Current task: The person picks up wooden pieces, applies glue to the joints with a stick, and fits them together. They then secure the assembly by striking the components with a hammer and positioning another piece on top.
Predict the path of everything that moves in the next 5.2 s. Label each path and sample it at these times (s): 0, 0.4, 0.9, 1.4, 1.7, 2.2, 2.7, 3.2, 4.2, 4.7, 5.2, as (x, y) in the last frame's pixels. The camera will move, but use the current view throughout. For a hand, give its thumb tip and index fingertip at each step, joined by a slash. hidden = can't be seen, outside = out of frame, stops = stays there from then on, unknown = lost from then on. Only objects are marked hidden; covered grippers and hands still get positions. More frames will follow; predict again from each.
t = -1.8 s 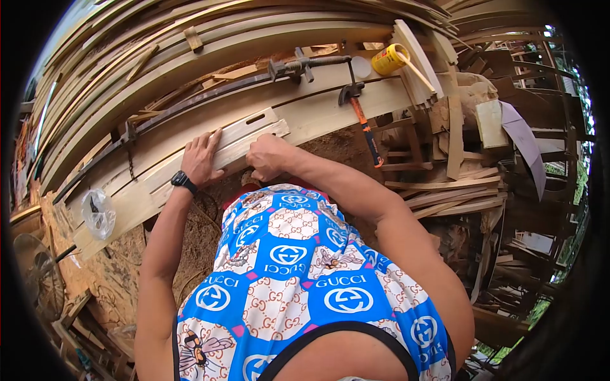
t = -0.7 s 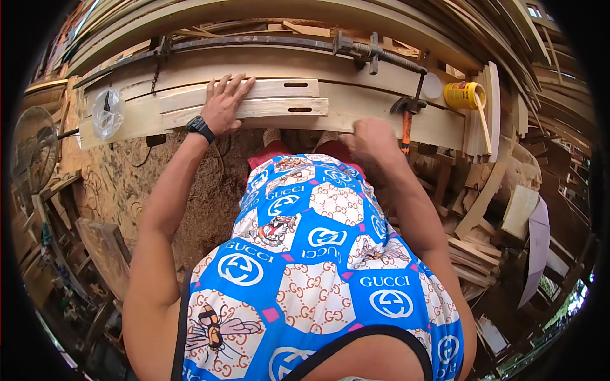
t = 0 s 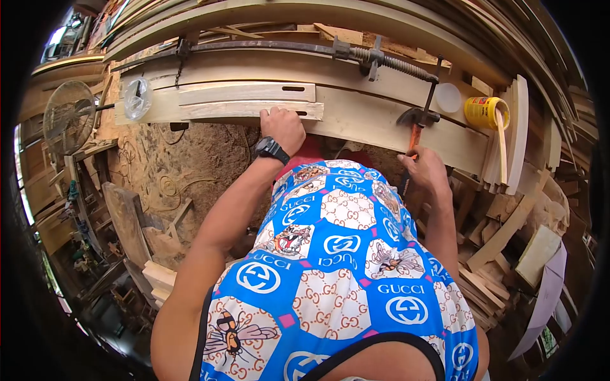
blue-handled chisel: (108, 39) (108, 39) (108, 39) (108, 39) (108, 39) (108, 39) (106, 42) (119, 49) (241, 93) (242, 115) (240, 125)
left hand: (297, 119)/(291, 120) (277, 121)/(277, 108) (222, 104)/(219, 103) (140, 62)/(136, 57) (127, 41)/(127, 39) (125, 30)/(123, 30) (120, 30)/(118, 29) (121, 35)/(119, 41) (244, 113)/(244, 72) (242, 116)/(249, 75) (242, 115)/(250, 74)
right hand: (401, 156)/(410, 156) (389, 144)/(397, 138) (348, 126)/(357, 114) (254, 114)/(265, 97) (241, 105)/(255, 89) (294, 120)/(314, 112) (359, 190)/(365, 196) (333, 135)/(348, 132) (244, 121)/(256, 95) (241, 127)/(252, 108) (236, 134)/(241, 118)

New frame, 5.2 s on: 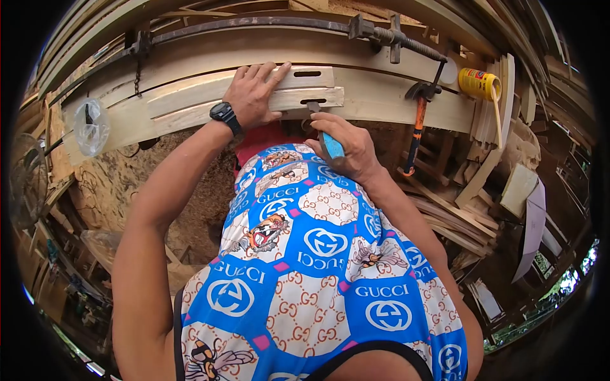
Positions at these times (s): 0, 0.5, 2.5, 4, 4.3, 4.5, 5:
blue-handled chisel: (326, 135) (333, 132) hidden (448, 5) stops
flat wooden glue stick: (497, 117) (497, 117) (497, 117) hidden (498, 112) (498, 113) (486, 110)
right hand: (311, 143)/(317, 123) (323, 132)/(326, 116) unknown

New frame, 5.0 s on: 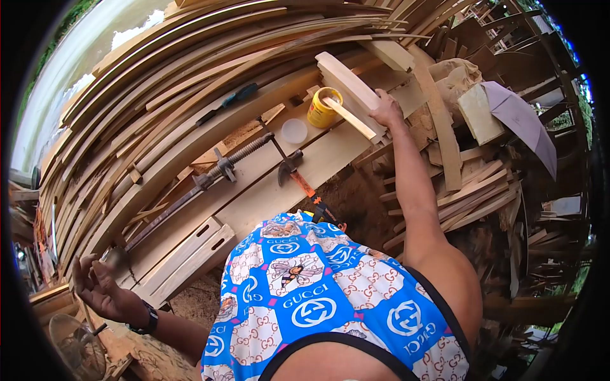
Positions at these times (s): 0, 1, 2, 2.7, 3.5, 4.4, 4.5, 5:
flat wooden glue stick: (350, 118) (349, 114) (352, 103) (351, 109) (222, 134) (231, 161) (238, 148) (235, 127)
curved wooden rail with tenons: (352, 84) (168, 176) (171, 184) (169, 186) stops
left hand: (95, 265)/(79, 255) (168, 170)/(165, 146) (169, 180)/(173, 158) (165, 179)/(172, 159) (144, 198)/(172, 183) (159, 193)/(179, 190) stops
right hand: (371, 108)/(378, 87) (359, 129)/(366, 121) (357, 99)/(355, 96) (371, 121)/(366, 114) (221, 151)/(205, 140) (233, 185)/(217, 174) (242, 169)/(229, 155) (241, 135)/(232, 120)

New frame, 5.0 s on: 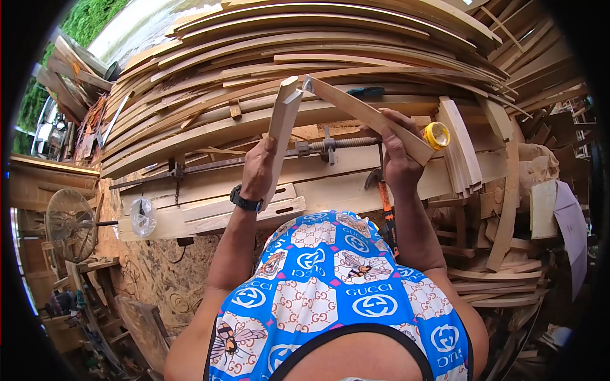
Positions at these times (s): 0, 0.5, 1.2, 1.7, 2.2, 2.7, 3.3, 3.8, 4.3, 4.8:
flat wooden glue stick: (368, 116) (363, 121) (360, 131) (367, 122) (367, 124) (370, 127) (366, 119) (375, 107) (366, 111) (344, 112)
curved wooden rail with tenons: (280, 138) (282, 138) (282, 131) (278, 138) (283, 132) (278, 128) (278, 133) (266, 145) (217, 168) (178, 166)
left hand: (269, 135)/(283, 143) (271, 135)/(283, 147) (277, 132)/(282, 132) (269, 134)/(280, 136) (274, 137)/(280, 136) (271, 134)/(274, 124) (269, 137)/(275, 132) (254, 136)/(271, 144) (200, 153)/(208, 146) (160, 170)/(169, 162)
right hand: (387, 126)/(384, 109) (380, 135)/(377, 116) (380, 148)/(376, 129) (382, 138)/(383, 121) (382, 137)/(380, 119) (395, 145)/(393, 125) (387, 133)/(384, 114) (411, 129)/(405, 108) (405, 135)/(396, 111) (391, 127)/(370, 104)

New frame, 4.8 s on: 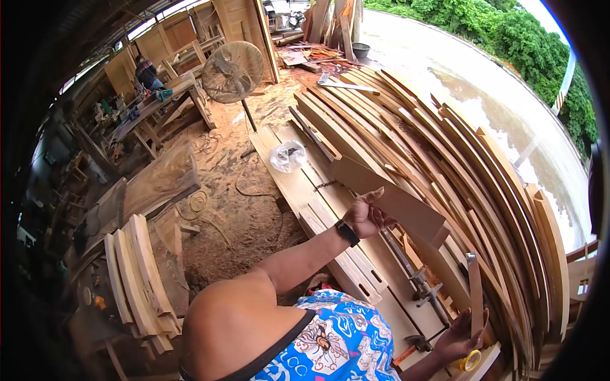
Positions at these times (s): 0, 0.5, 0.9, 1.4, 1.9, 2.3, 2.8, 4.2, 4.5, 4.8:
flat wooden glue stick: (476, 297) (441, 304) (445, 287) (473, 270) (443, 262) (445, 263) (460, 274) (448, 273) (444, 280) (443, 280)
curved wooden rail with tenons: (389, 200) (379, 187) (379, 186) (385, 193) (395, 208) (399, 207) (397, 205) (372, 172) (375, 173) (367, 180)
left hand: (379, 185)/(387, 190) (369, 174)/(381, 175) (366, 172)/(379, 173) (372, 181)/(384, 187) (390, 199)/(395, 194) (393, 199)/(398, 193) (385, 200)/(396, 197) (345, 147)/(379, 139) (376, 166)/(357, 127) (359, 157)/(368, 149)
right hand: (481, 329)/(487, 307) (469, 308)/(462, 307) (473, 316)/(473, 305) (451, 306)/(462, 294) (431, 296)/(445, 281) (434, 296)/(447, 281) (436, 299)/(452, 287) (425, 292)/(431, 287) (424, 291)/(436, 280) (430, 291)/(438, 281)

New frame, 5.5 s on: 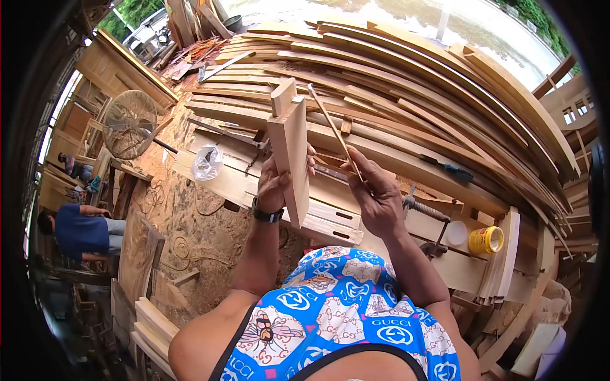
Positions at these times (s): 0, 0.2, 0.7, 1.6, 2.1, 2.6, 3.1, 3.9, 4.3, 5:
flat wooden glue stick: (336, 132) (338, 133) (369, 159) (380, 168) (375, 177) (383, 172) (377, 171) (382, 174) (376, 187) (371, 190)
curved wooden rail with tenons: (291, 152) (298, 152) (293, 156) (316, 158) (316, 160) (307, 171) (309, 172) (314, 171) (317, 170) (320, 172)
left hand: (286, 175)/(305, 144) (293, 175)/(310, 144) (289, 180)/(299, 145) (303, 188)/(315, 158) (302, 187)/(313, 155) (296, 196)/(315, 160) (296, 201)/(317, 163) (300, 198)/(316, 159) (304, 197)/(318, 165) (305, 201)/(319, 156)
right hand: (352, 177)/(349, 148) (350, 176)/(350, 147) (395, 196)/(388, 172) (406, 197)/(402, 176) (405, 213)/(401, 191) (412, 205)/(407, 183) (407, 202)/(399, 182) (411, 203)/(405, 183) (406, 217)/(400, 198) (402, 220)/(395, 199)

